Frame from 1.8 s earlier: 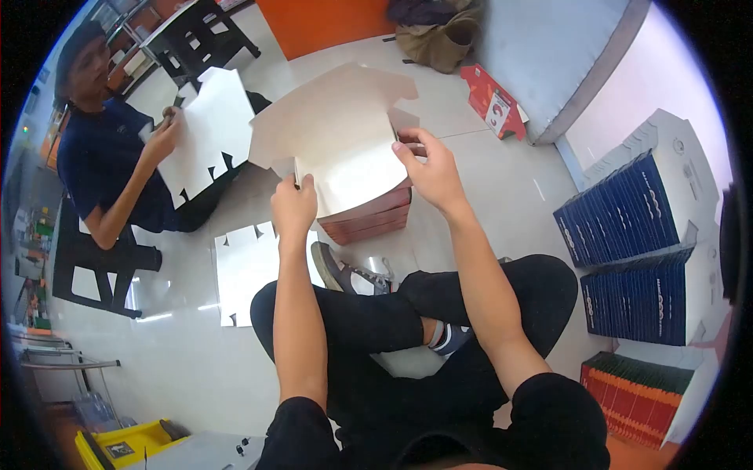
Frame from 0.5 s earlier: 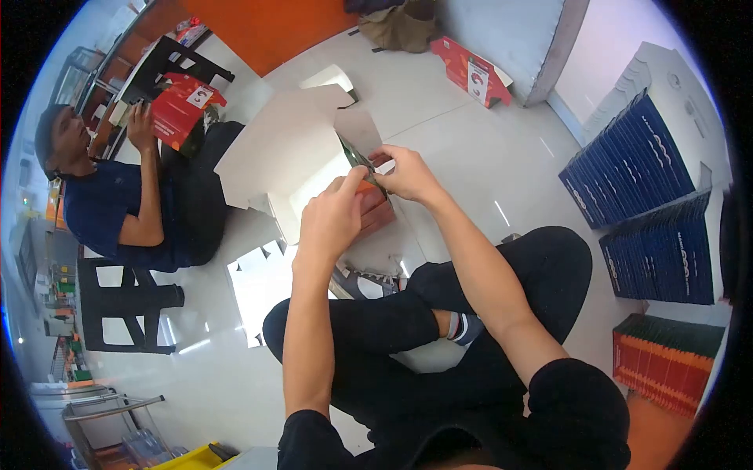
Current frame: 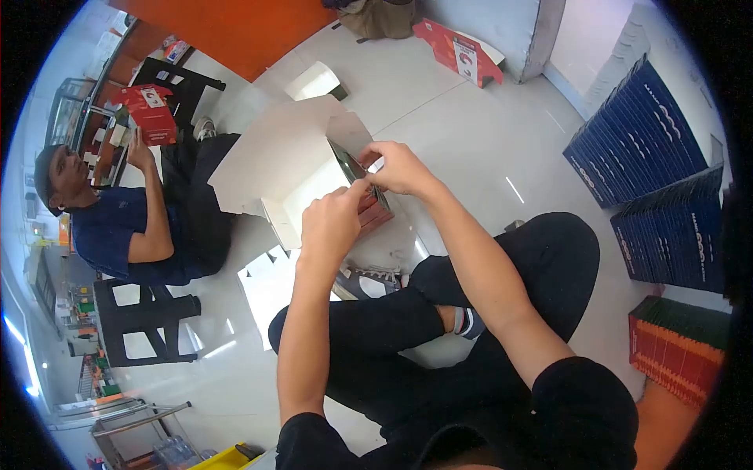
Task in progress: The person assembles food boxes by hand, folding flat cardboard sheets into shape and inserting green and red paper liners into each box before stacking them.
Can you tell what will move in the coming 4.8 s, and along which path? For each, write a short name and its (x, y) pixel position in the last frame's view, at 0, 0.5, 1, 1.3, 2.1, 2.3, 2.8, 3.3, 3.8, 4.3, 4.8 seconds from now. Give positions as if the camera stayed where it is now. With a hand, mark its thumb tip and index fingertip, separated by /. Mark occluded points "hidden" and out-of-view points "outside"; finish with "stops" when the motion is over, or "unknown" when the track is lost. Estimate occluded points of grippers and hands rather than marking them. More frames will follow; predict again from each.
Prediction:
red and green cardboard food box with white interior: (306, 176) (305, 176) (300, 178) (300, 185) (304, 185) (306, 181) (303, 191) (302, 186) (313, 184) (247, 234) hidden
red and green cardboard food box with white interior: (461, 54) (461, 54) (461, 54) (461, 54) (461, 54) (461, 54) (461, 54) (457, 64) (432, 42) (346, 193) (301, 191)
left hand: (355, 199)/(365, 184) (352, 208)/(362, 190) (334, 166)/(340, 162) (326, 174)/(328, 175) (340, 175)/(339, 174) (337, 171)/(337, 164) (270, 204)/(269, 198) (269, 207)/(261, 202) (283, 201)/(284, 208) (196, 285)/(202, 196) (283, 201)/(259, 192)
right hand: (370, 176)/(364, 159) (367, 179)/(361, 162) (368, 178)/(356, 161) (358, 179)/(352, 169) (354, 169)/(357, 166) (351, 163)/(355, 164) (345, 165)/(354, 168) (414, 63)/(429, 47) (454, 41)/(460, 32) (329, 114)/(311, 120) (289, 165)/(270, 169)

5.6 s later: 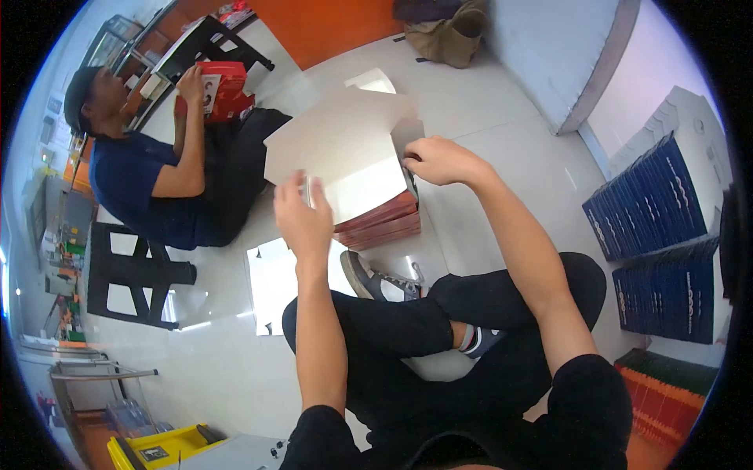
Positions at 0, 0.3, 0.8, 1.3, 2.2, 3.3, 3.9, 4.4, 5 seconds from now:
red and green cardboard food box with white interior: (347, 159) (347, 161) (335, 161) (342, 160) (334, 167) (342, 170) (343, 175) (345, 178) (354, 167)
red and green cardboard food box with white interior: (220, 92) (220, 92) (220, 92) (220, 92) (220, 92) (220, 92) (220, 92) (471, 120) (482, 107)
left hand: (321, 182)/(302, 171) (401, 203)/(408, 169) (389, 198)/(404, 177) (385, 202)/(399, 192) (393, 159)/(373, 157) (304, 188)/(295, 185) (308, 198)/(298, 187) (306, 190)/(305, 199) (355, 182)/(322, 155)
right hand: (410, 158)/(415, 160) (413, 162)/(412, 166) (404, 175)/(408, 164) (403, 186)/(404, 165) (396, 176)/(400, 168) (388, 165)/(394, 175) (401, 169)/(406, 171) (479, 142)/(488, 158) (497, 70)/(500, 66)

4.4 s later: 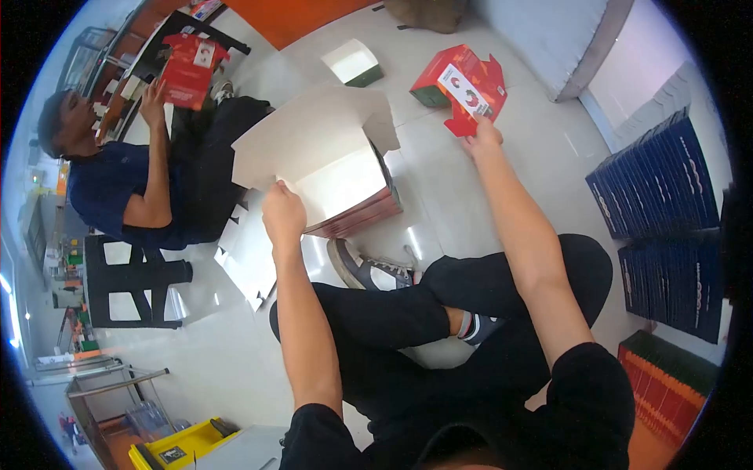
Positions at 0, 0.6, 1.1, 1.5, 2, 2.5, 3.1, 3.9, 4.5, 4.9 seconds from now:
red and green cardboard food box with white interior: (461, 88) (464, 73) (347, 147) (285, 142) (285, 149) (287, 155) (282, 160) (289, 162) (295, 156) (301, 162)
left hand: (282, 180)/(283, 189) (321, 175)/(284, 148) (322, 194)/(305, 172) (239, 190)/(255, 182) (264, 185)/(268, 189) (362, 179)/(361, 154) (349, 180)/(348, 163) (356, 175)/(359, 163) (328, 143)/(343, 138) (338, 164)/(348, 159)
right hand: (471, 112)/(482, 128) (480, 30)/(483, 25) (295, 287)/(274, 269) (321, 184)/(316, 146) (362, 185)/(342, 112) (384, 159)/(353, 122) (368, 156)/(350, 124) (368, 164)/(360, 149) (374, 167)/(361, 150) (364, 161)/(371, 159)

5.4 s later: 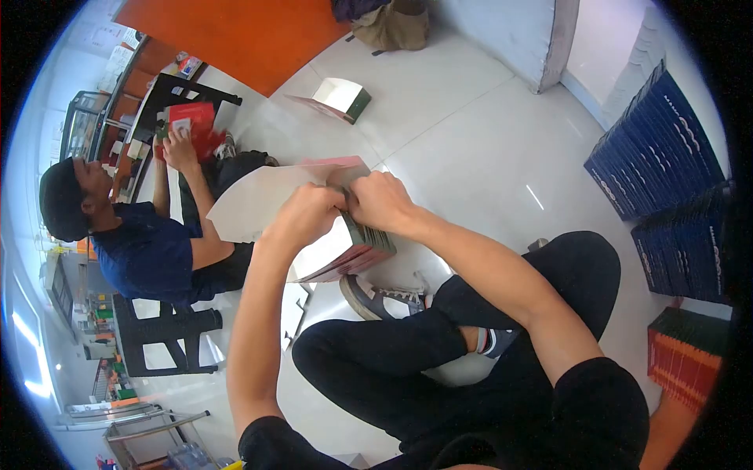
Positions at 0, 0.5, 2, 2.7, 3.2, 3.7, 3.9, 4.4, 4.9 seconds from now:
red and green cardboard food box with white interior: (300, 217) (304, 214) (299, 218) (311, 202) (314, 200) (318, 197) (323, 195) (323, 203) (304, 207)
red and green cardboard food box with white interior: (191, 129) (191, 129) (191, 129) (191, 129) (191, 129) (191, 129) (191, 129) (437, 73) (363, 57)
left hand: (333, 208)/(344, 205) (283, 218)/(276, 206) (268, 236)/(265, 232) (285, 228)/(277, 218) (286, 231)/(279, 222) (283, 224)/(291, 222) (279, 227)/(287, 221) (283, 226)/(289, 223) (286, 232)/(248, 225)
right hand: (358, 201)/(362, 197) (341, 193)/(358, 196) (348, 218)/(357, 217) (375, 197)/(373, 193) (371, 193)/(370, 186) (359, 187)/(370, 173) (383, 152)/(402, 149) (493, 91)/(485, 94) (408, 50)/(412, 29)

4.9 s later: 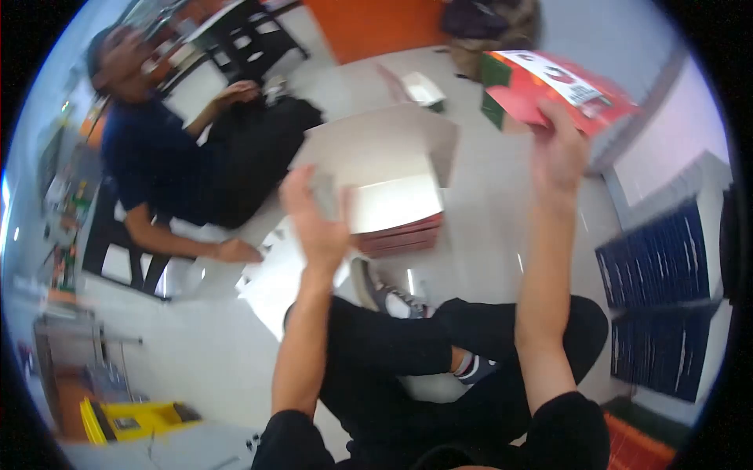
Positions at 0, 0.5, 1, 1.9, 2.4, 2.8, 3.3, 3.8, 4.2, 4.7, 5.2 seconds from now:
red and green cardboard food box with white interior: (544, 92) (342, 230) (381, 160) (378, 153) (367, 151) (369, 151) (360, 150) (362, 152) (360, 153) (357, 155) (350, 151)
left hand: (347, 189)/(313, 164) (348, 230)/(322, 195) (288, 159)/(303, 154) (335, 193)/(335, 172) (353, 192)/(352, 163) (422, 201)/(440, 171) (419, 195)/(430, 181) (415, 199)/(428, 193) (418, 208)/(425, 206) (411, 212)/(415, 210) (424, 155)/(405, 158)
right hand: (542, 99)/(550, 85) (335, 317)/(327, 249) (446, 269)/(441, 112) (430, 205)/(425, 139) (425, 202)/(425, 136) (442, 199)/(424, 140) (434, 178)/(429, 158) (436, 183)/(431, 170) (433, 194)/(433, 171) (430, 195)/(432, 172) (431, 184)/(436, 169)

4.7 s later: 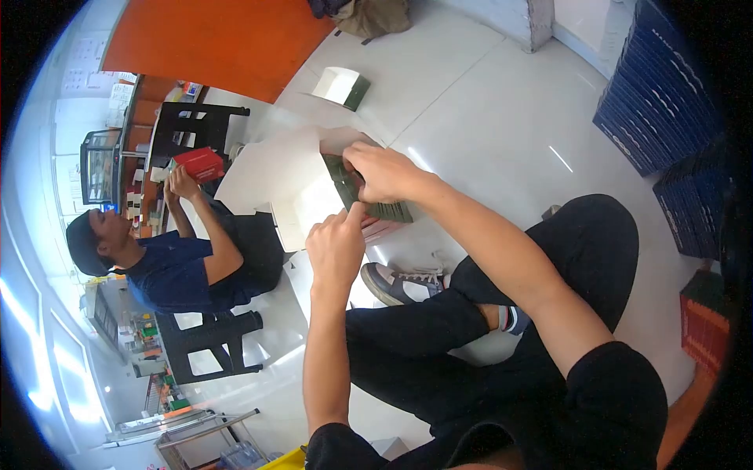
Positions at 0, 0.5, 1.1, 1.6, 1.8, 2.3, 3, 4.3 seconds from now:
red and green cardboard food box with white interior: (300, 190) (295, 189) (303, 195) (306, 203) (307, 206) (313, 203) (332, 197) hidden
red and green cardboard food box with white interior: (340, 88) (340, 88) (340, 88) (340, 88) (340, 88) (340, 88) (359, 66) (293, 218)
left hand: (354, 218)/(358, 213) (337, 161)/(329, 171) (337, 166)/(335, 182) (279, 227)/(276, 224) (281, 229)/(277, 224) (273, 233)/(270, 228) (300, 221)/(310, 224) (239, 231)/(253, 214)
right hand: (368, 188)/(357, 168) (363, 178)/(361, 161) (361, 181)/(366, 174) (343, 192)/(353, 185) (356, 191)/(356, 180) (369, 99)/(382, 104) (378, 55)/(374, 48) (351, 283)/(279, 139)

